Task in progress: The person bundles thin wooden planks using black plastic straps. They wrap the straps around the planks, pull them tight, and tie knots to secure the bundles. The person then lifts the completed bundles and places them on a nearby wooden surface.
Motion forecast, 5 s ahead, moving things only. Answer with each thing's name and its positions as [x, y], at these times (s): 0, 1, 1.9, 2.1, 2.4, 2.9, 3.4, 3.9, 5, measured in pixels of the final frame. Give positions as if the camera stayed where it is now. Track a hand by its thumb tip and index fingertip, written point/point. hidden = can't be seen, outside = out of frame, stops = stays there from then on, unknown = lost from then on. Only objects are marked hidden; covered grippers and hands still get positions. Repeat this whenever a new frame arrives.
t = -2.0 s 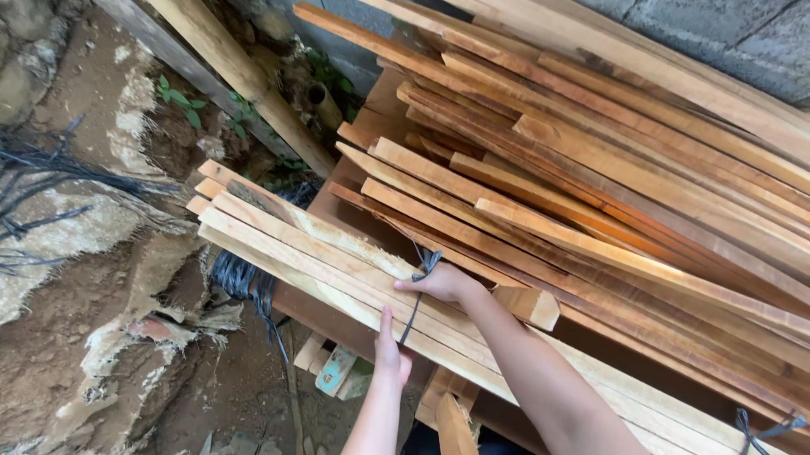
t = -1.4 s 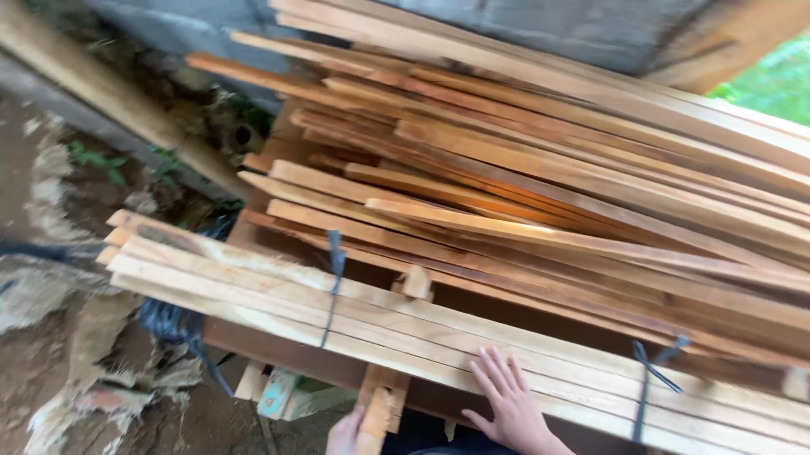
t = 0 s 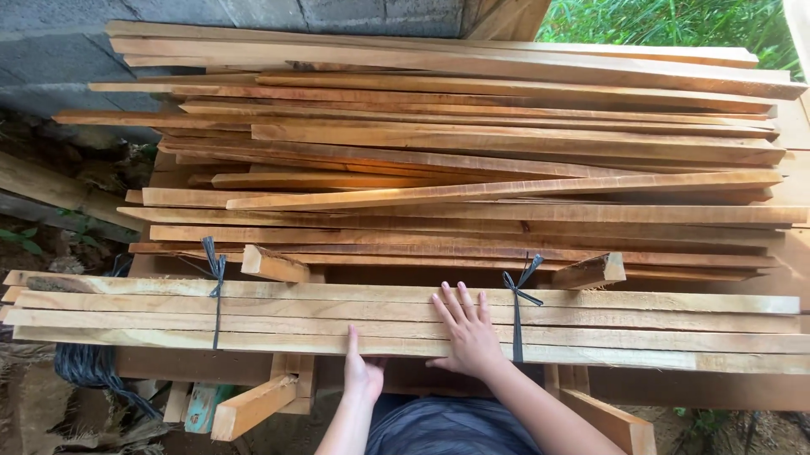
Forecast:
bundle of pale wooden planks tied with black straps: [373, 322] [373, 322] [364, 328] [363, 332] [369, 338] outside outside outside outside
left hand: [353, 328]/[363, 326] [334, 328]/[350, 342] [335, 336]/[352, 339] [333, 337]/[349, 343] [335, 356]/[355, 339] outside/[457, 417] outside outside outside
right hand: [429, 367]/[436, 293] [404, 330]/[430, 293] [409, 326]/[426, 295] [414, 330]/[429, 297] [438, 350]/[457, 301] outside/[657, 404] outside outside outside

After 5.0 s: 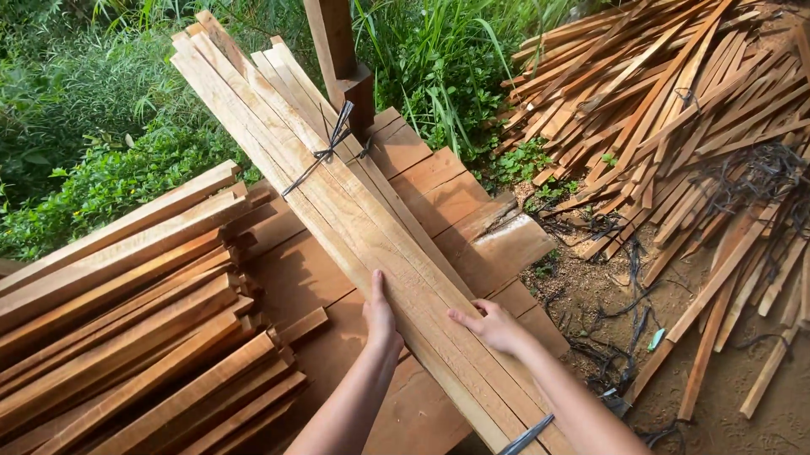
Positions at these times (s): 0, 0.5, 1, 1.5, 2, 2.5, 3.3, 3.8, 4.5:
bundle of pale wooden planks tied with black straps: [396, 270] [399, 238] [402, 230] [377, 239] [374, 237] [376, 241] [409, 255] [429, 272] [429, 246]
left hand: [377, 272]/[387, 278] [382, 237]/[391, 247] [386, 238]/[386, 242] [389, 311]/[398, 308] [392, 316]/[406, 319] [392, 319]/[406, 317] [508, 430]/[507, 419] [538, 454]/[534, 439] [528, 447]/[549, 425]
right hand: [450, 315]/[478, 301] [448, 274]/[459, 279] [445, 267]/[461, 271] [458, 282]/[457, 286] [442, 286]/[449, 288] [440, 296]/[450, 289] [577, 427]/[563, 392] [584, 424]/[567, 402] [590, 386]/[560, 395]

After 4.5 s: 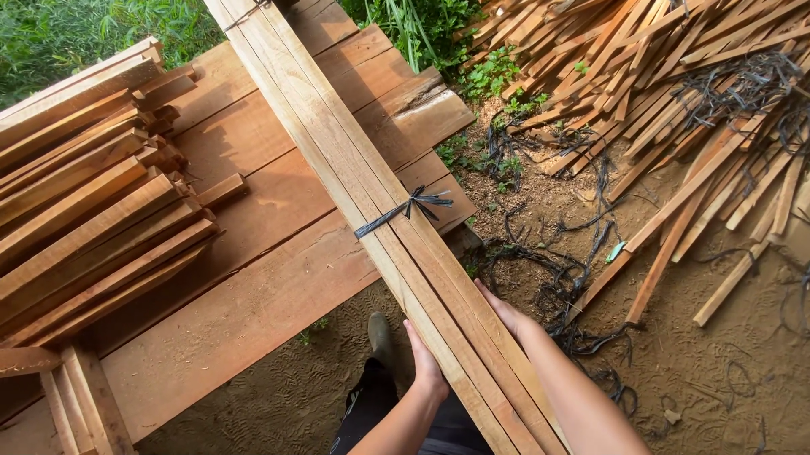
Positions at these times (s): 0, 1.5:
bundle of pale wooden planks tied with black straps: [314, 106] [143, 250]
left hand: [403, 323]/[437, 315] outside
right hand: [477, 281]/[459, 295] [98, 406]/[126, 352]

